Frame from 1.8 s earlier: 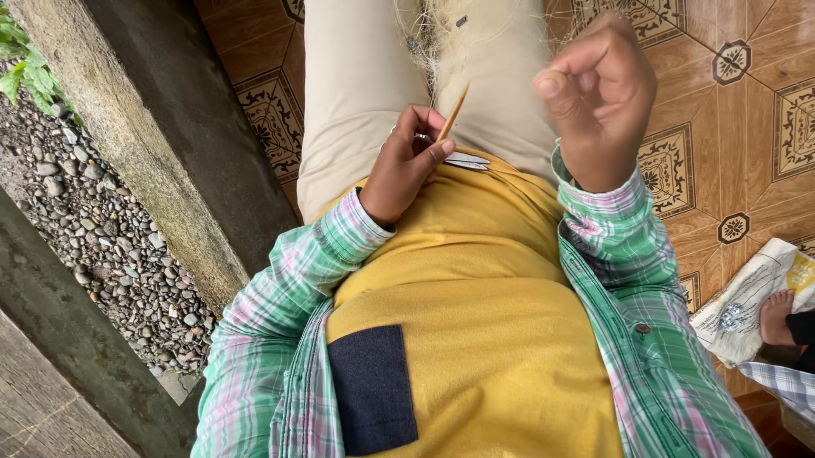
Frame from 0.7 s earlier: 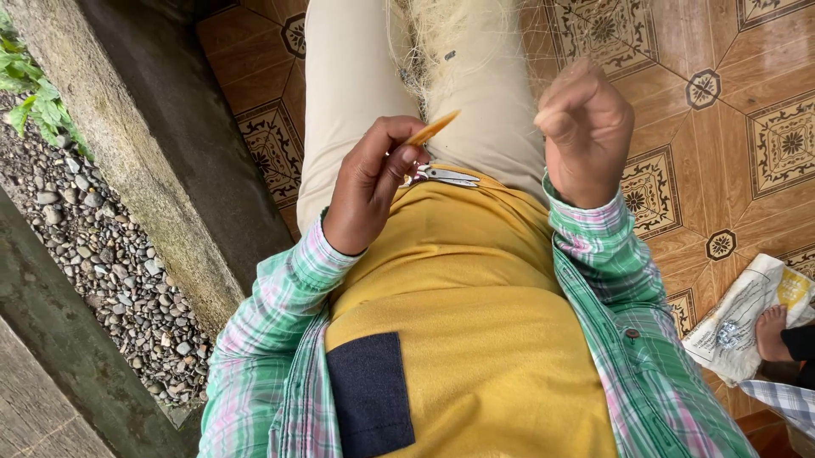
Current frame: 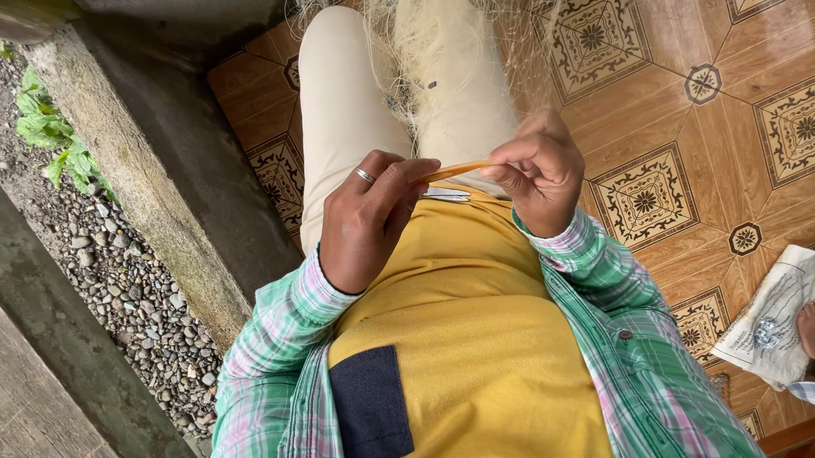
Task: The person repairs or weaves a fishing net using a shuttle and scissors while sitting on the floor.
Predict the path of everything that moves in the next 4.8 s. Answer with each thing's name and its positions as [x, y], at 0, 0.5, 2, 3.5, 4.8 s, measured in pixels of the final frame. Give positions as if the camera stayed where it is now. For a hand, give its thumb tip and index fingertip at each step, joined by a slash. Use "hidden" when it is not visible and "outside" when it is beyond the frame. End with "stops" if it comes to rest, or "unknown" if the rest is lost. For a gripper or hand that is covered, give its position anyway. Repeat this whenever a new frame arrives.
orange netting shuttle: [430, 177] [430, 180] [540, 300] [493, 350] [453, 164]
pale nylon fishing net: [458, 45] [446, 45] [431, 42] [434, 56] [451, 34]
left hand: [423, 180]/[435, 165] [424, 180]/[436, 168] [547, 323]/[552, 329] [492, 355]/[511, 355] [450, 165]/[465, 144]
right hand: [484, 164]/[492, 160] [497, 165]/[501, 158] [500, 136]/[500, 138] [559, 87]/[553, 100] [528, 138]/[523, 151]

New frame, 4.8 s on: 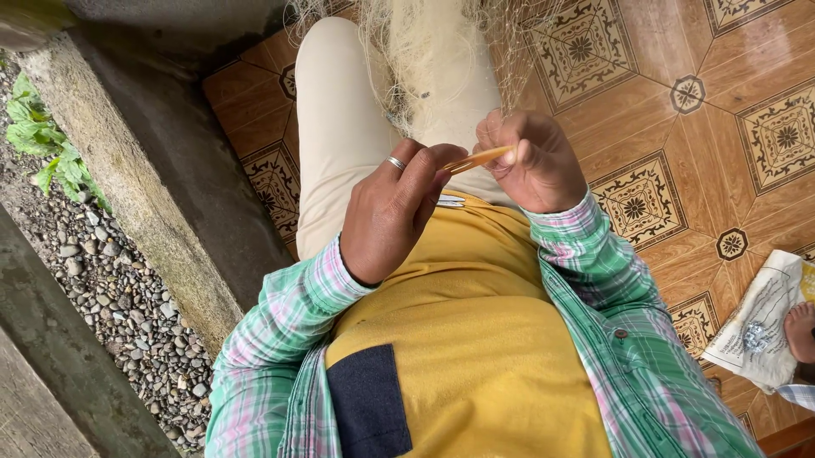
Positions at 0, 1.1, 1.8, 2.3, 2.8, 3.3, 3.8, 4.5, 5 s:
orange netting shuttle: [448, 169] [471, 191] [418, 166] [382, 189] [424, 181] [411, 199] [411, 185] [399, 184] [414, 190]
pale nylon fishing net: [446, 45] [459, 24] [444, 35] [426, 46] [426, 51] [423, 58] [424, 51] [424, 57] [426, 62]
left hand: [446, 171]/[459, 150] [465, 188]/[491, 174] [448, 184]/[439, 114] [407, 194]/[419, 220] [445, 181]/[446, 160] [446, 196]/[436, 201] [440, 178]/[433, 195] [432, 179]/[410, 203] [445, 183]/[418, 210]
right hand: [521, 145]/[515, 157] [501, 133]/[497, 140] [532, 102]/[529, 113] [511, 126]/[512, 132] [490, 160]/[491, 159] [475, 185]/[479, 174] [463, 185]/[470, 176] [475, 180]/[476, 173] [480, 172]/[476, 175]

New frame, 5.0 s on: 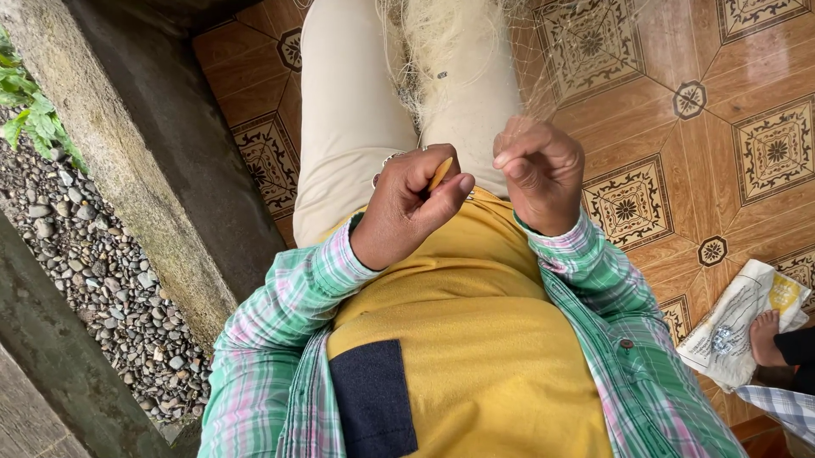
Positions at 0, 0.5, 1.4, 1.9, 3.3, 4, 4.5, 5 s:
orange netting shuttle: [437, 178] [450, 191] [452, 189] [441, 180] [462, 193] [426, 170] [410, 171] [420, 161]
left hand: [472, 174]/[439, 201] [477, 192]/[444, 212] [477, 188]/[449, 210] [469, 181]/[440, 205] [491, 198]/[464, 215] [446, 170]/[465, 148] [472, 166]/[466, 143] [476, 151]/[462, 148]
right hand: [506, 165]/[499, 167] [505, 166]/[497, 166] [498, 151]/[490, 154] [517, 141]/[508, 150] [482, 182]/[484, 159] [504, 145]/[508, 140] [508, 147]/[515, 147] [502, 160]/[508, 157]

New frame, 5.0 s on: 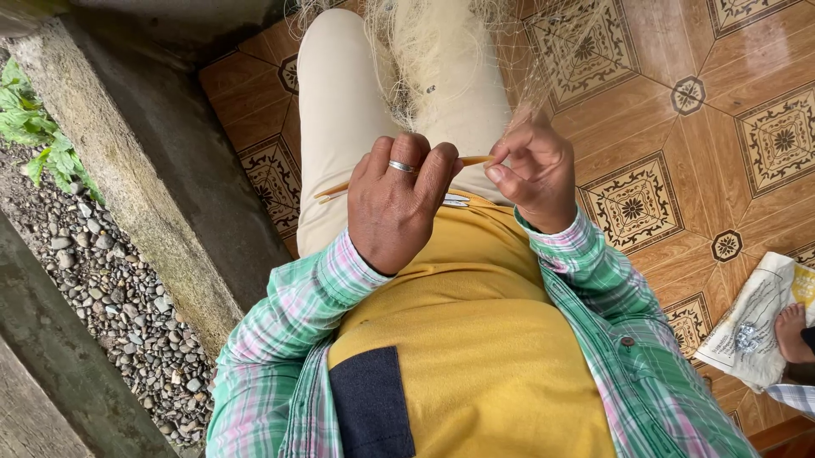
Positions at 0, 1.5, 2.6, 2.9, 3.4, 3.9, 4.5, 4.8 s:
orange netting shuttle: [407, 173] [528, 282] [435, 157] [408, 155] [450, 245] [423, 188] [443, 210] [471, 226]
pale nylon fishing net: [451, 43] [435, 73] [440, 72] [441, 66] [445, 48] [449, 58] stops
left hand: [459, 160]/[446, 158] [531, 300]/[546, 297] [433, 160]/[427, 149] [450, 167]/[422, 103] [494, 247]/[495, 239] [456, 175]/[478, 153] [474, 199]/[514, 183] [504, 226]/[524, 226]
right hand: [490, 167]/[496, 163] [509, 136]/[510, 130] [531, 124]/[536, 124] [526, 125]/[530, 124] [531, 125]/[532, 126] [520, 135]/[523, 138] [502, 149]/[503, 148] [497, 145]/[501, 143]

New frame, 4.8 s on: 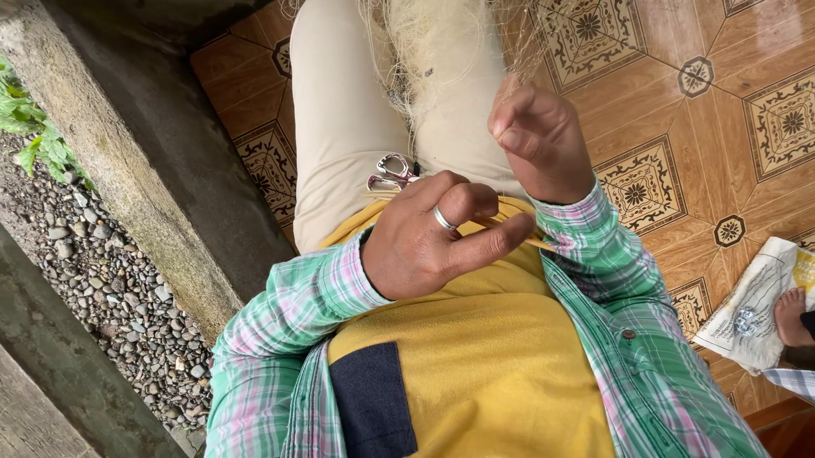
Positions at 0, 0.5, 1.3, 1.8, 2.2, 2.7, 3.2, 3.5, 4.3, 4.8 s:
orange netting shuttle: [471, 219] [365, 204] [376, 159] [408, 163] [374, 179] [372, 181] [397, 199] [395, 205] [376, 188] [416, 222]
pale nylon fishing net: [446, 38] [444, 33] [441, 43] [440, 52] [437, 55] stops
left hand: [506, 218]/[527, 218] [350, 204]/[366, 206] [403, 149]/[408, 176] [438, 143]/[447, 114] [438, 160]/[411, 164] [428, 160]/[408, 167] [448, 187]/[429, 194] [440, 196]/[427, 202] [411, 174]/[397, 189] [445, 211]/[426, 225]
right hand: [499, 132]/[503, 130] [526, 73]/[530, 73] [519, 100]/[525, 97] [499, 114]/[505, 110] [488, 120]/[496, 115] [487, 124]/[496, 118] [480, 129]/[491, 123] [478, 130]/[487, 125] [472, 136]/[477, 135] [484, 134]/[487, 131]

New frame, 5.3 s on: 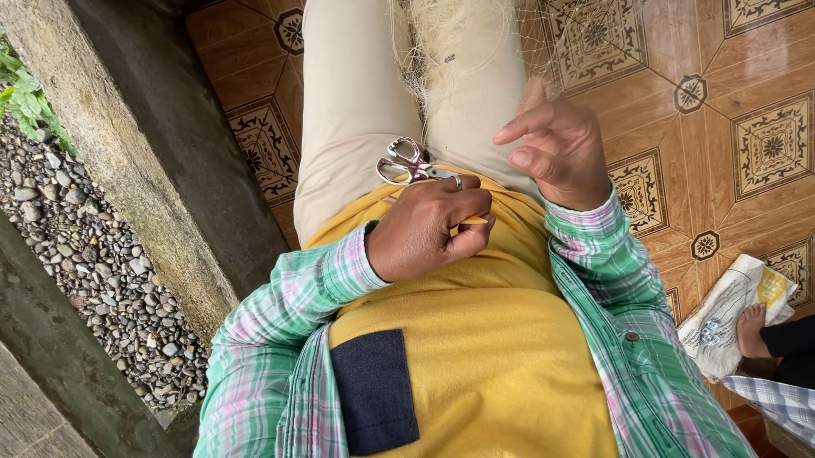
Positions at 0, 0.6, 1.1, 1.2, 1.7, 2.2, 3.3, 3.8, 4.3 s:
orange netting shuttle: [458, 224] [461, 216] [456, 216] [446, 209] [437, 207] [450, 215] [361, 157] [359, 153] [401, 192]
metal scissors: [419, 169] [419, 169] [419, 169] [419, 169] [419, 169] [419, 169] [419, 169] [441, 162] [485, 174]
left hand: [481, 219]/[471, 225] [488, 214]/[481, 217] [488, 210]/[472, 217] [475, 200]/[458, 210] [472, 196]/[442, 212] [482, 210]/[461, 221] [414, 166]/[412, 170] [434, 164]/[422, 148] [470, 219]/[469, 184]
right hand: [513, 155]/[503, 138] [509, 173]/[509, 161] [502, 143]/[504, 137] [505, 138]/[511, 124] [521, 141]/[523, 105] [512, 142]/[514, 122] [479, 127]/[484, 130] [520, 120]/[528, 119] [551, 124]/[566, 127]

